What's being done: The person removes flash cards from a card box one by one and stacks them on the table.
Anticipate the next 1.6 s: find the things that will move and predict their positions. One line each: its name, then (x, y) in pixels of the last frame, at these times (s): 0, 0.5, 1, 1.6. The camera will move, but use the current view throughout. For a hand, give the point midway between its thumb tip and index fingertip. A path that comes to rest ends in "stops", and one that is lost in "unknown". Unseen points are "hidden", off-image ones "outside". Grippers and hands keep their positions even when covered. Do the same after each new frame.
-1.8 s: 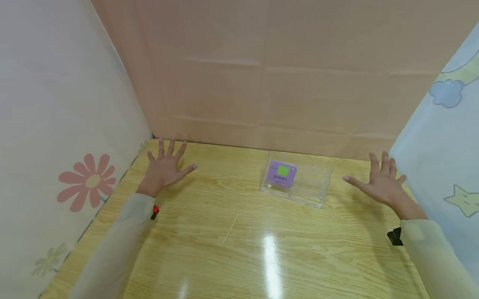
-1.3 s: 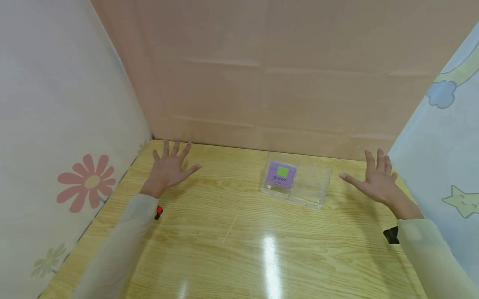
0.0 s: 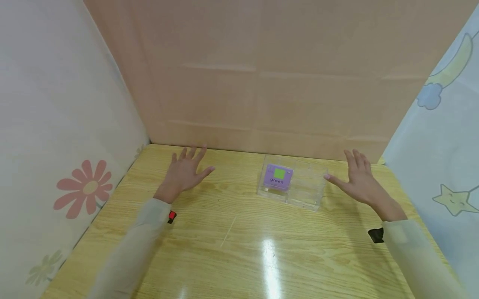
left hand: (212, 157) (219, 158) (230, 159) (237, 162)
right hand: (343, 163) (338, 163) (330, 163) (321, 166)

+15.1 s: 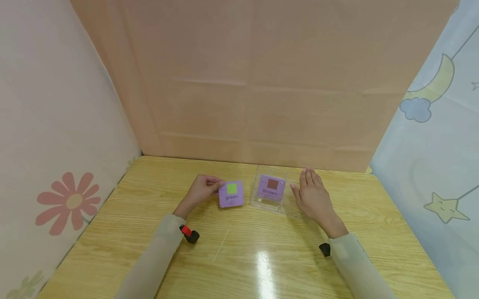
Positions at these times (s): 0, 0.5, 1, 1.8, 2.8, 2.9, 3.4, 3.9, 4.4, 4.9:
purple flash card with green square: (231, 194) (228, 198) (227, 199) stops

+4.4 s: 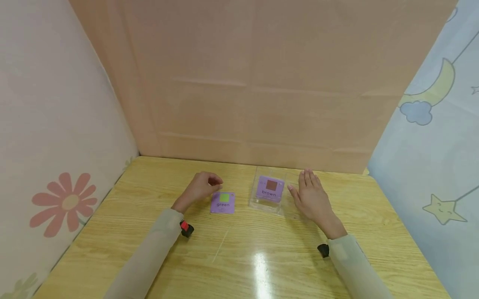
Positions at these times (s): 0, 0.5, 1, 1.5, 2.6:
left hand: (224, 187) (228, 183) (237, 179) (248, 173) (262, 176)

